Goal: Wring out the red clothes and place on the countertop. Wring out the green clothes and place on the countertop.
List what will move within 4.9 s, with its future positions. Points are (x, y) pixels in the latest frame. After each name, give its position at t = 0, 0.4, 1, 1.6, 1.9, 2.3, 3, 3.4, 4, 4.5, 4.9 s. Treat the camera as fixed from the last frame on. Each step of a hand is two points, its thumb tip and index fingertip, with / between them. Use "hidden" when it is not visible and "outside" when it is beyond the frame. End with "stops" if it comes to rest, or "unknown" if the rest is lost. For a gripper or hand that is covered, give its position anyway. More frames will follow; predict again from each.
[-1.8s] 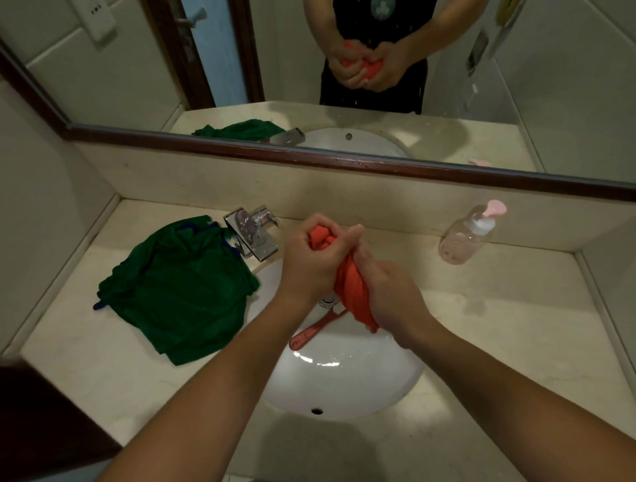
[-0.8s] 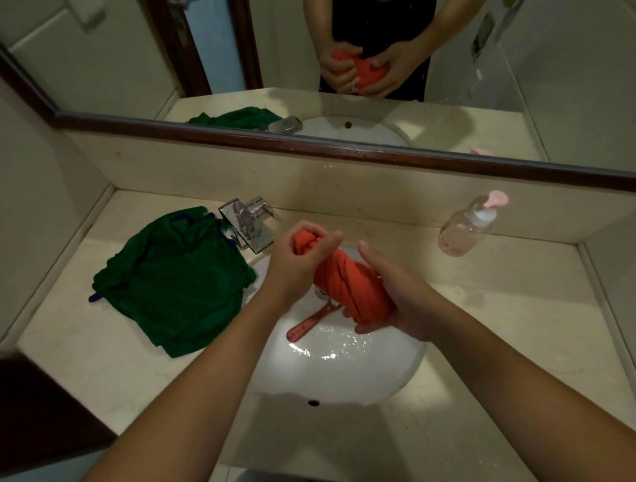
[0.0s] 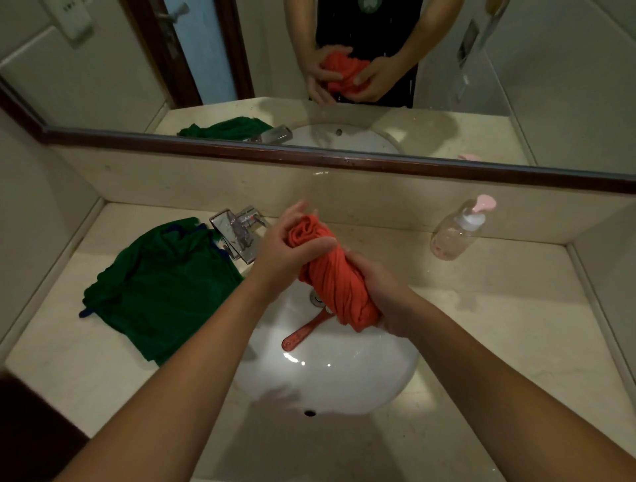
red garment: (335, 273) (333, 269) (331, 271) (338, 274) (340, 254) (337, 256) (329, 267) (377, 280) (462, 293) (458, 298) (499, 296)
left hand: (332, 242)/(322, 213) (332, 231)/(319, 222) (329, 234)/(333, 210) (348, 224)/(331, 224) (329, 209)/(322, 214) (327, 220)/(320, 223) (310, 226)/(297, 230) (365, 248)/(352, 241) (496, 264)/(476, 271) (493, 282)/(472, 276) (440, 275)/(423, 262)
right hand: (343, 245)/(318, 268) (351, 234)/(323, 262) (338, 236)/(322, 273) (355, 241)/(332, 280) (352, 222)/(355, 260) (344, 225)/(339, 232) (337, 242)/(342, 277) (422, 262)/(408, 295) (546, 278)/(529, 282) (531, 284)/(522, 281) (463, 273)/(455, 271)

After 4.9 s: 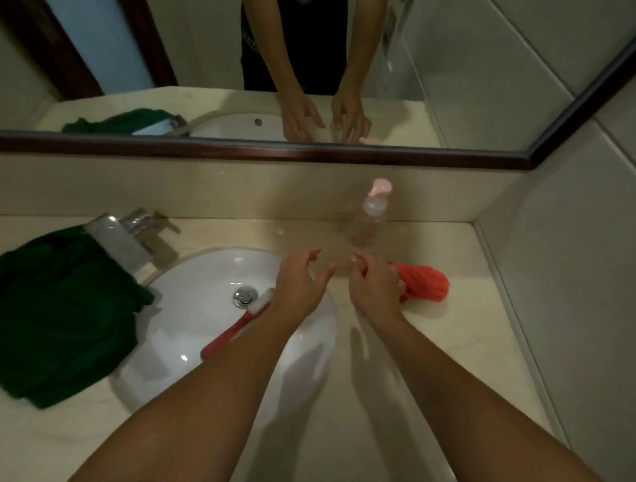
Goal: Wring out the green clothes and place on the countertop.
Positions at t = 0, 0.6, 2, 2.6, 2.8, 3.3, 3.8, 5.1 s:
dark green garment: (62, 313) (93, 298) (83, 298) (115, 302) (113, 307) (131, 283) (251, 240) (229, 218)
left hand: (333, 264)/(320, 252) (49, 317)/(53, 314) (0, 314)/(35, 307) outside outside outside (123, 136)/(145, 170) (125, 99)/(139, 154)
right hand: (357, 259)/(353, 258) (82, 300)/(102, 288) (40, 299)/(55, 296) outside outside (6, 187)/(7, 219) (155, 142)/(154, 170) (215, 152)/(220, 153)

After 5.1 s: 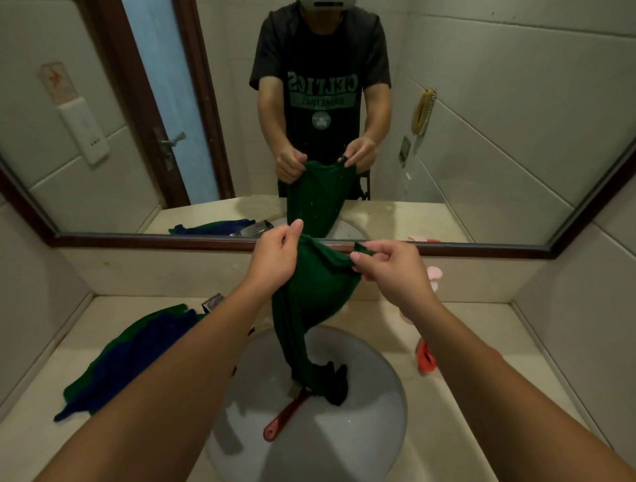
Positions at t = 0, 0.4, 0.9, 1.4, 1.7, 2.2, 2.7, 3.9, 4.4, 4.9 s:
dark green garment: (313, 298) (324, 316) (334, 310) (324, 319) (324, 320) (347, 308) (331, 296) (323, 303) (334, 320) (323, 313)
left hand: (299, 221)/(294, 252) (311, 247)/(322, 260) (321, 263)/(328, 277) (317, 229)/(323, 247) (316, 229)/(326, 253) (327, 253)/(338, 252) (346, 182)/(353, 181) (317, 259)/(337, 275) (330, 262)/(332, 280) (315, 254)/(306, 278)
right hand: (355, 252)/(355, 252) (353, 247)/(356, 259) (353, 237)/(355, 252) (334, 257)/(343, 261) (334, 252)/(339, 275) (361, 226)/(359, 251) (347, 212)/(325, 217) (324, 234)/(318, 238) (337, 282)/(336, 284) (327, 263)/(332, 263)

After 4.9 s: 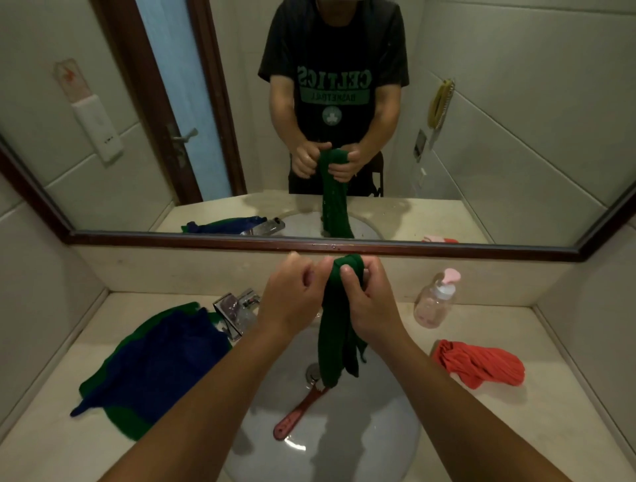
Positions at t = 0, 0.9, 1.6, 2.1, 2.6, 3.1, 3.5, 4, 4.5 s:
dark green garment: (338, 318) (325, 312) (270, 373) (288, 339) (341, 317) (358, 327) (355, 329) (346, 332) (342, 348)
left hand: (330, 256)/(320, 281) (319, 277)/(316, 277) (238, 331)/(246, 337) (308, 292)/(304, 269) (336, 273)/(324, 274) (355, 288)/(351, 296) (351, 292)/(343, 288) (345, 301)/(332, 306) (336, 300)/(321, 310)
right hand: (342, 266)/(348, 265) (336, 301)/(311, 317) (295, 339)/(322, 328) (308, 271)/(277, 285) (326, 340)/(332, 307) (357, 343)/(347, 340) (358, 328)/(346, 343) (331, 342)/(338, 334) (352, 336)/(338, 343)

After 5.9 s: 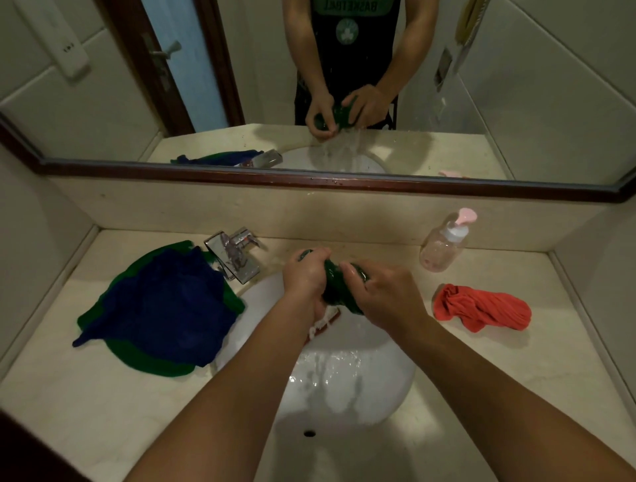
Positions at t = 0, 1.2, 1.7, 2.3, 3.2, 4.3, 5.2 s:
dark green garment: (336, 283) (328, 289) (340, 277) (331, 290) (329, 277) (331, 265) (305, 300)
left hand: (330, 250)/(326, 251) (325, 261)/(323, 233) (332, 239)/(326, 246) (325, 258)/(316, 263) (321, 231)/(326, 224) (314, 228)/(311, 227) (289, 261)/(302, 236)
right hand: (345, 265)/(348, 271) (333, 269)/(315, 293) (358, 251)/(354, 285) (345, 267)/(342, 288) (337, 268)/(314, 286) (343, 237)/(346, 258) (312, 284)/(284, 295)

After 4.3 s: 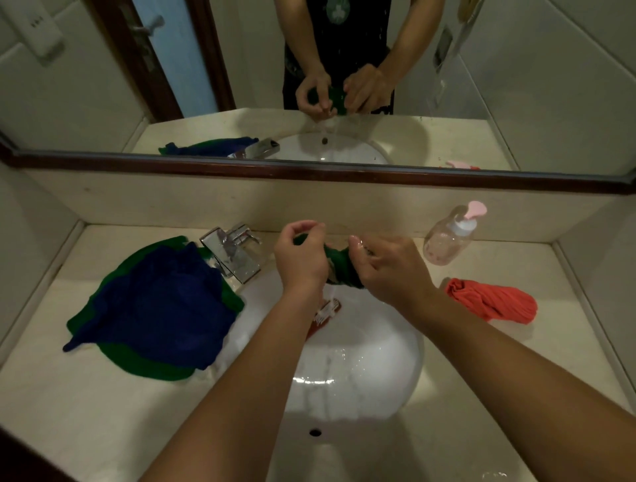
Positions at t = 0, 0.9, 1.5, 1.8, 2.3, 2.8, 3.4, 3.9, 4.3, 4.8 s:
dark green garment: (340, 265) (315, 305) (324, 305) (331, 290) (334, 282) (332, 302) (341, 306) (336, 289) (343, 281) (340, 283)
left hand: (321, 226)/(317, 224) (298, 266)/(308, 235) (322, 259)/(309, 255) (328, 240)/(316, 255) (317, 256)/(316, 256) (332, 260)/(320, 242) (331, 275)/(348, 229) (339, 246)/(331, 233) (332, 250)/(326, 240) (335, 247)/(324, 242)
right hand: (352, 236)/(355, 258) (322, 289)/(292, 301) (351, 257)/(300, 308) (344, 253)/(334, 286) (339, 252)/(348, 288) (341, 273)/(322, 295) (339, 279)/(313, 306) (352, 261)/(347, 290) (353, 249)/(356, 287) (350, 264)/(349, 283)

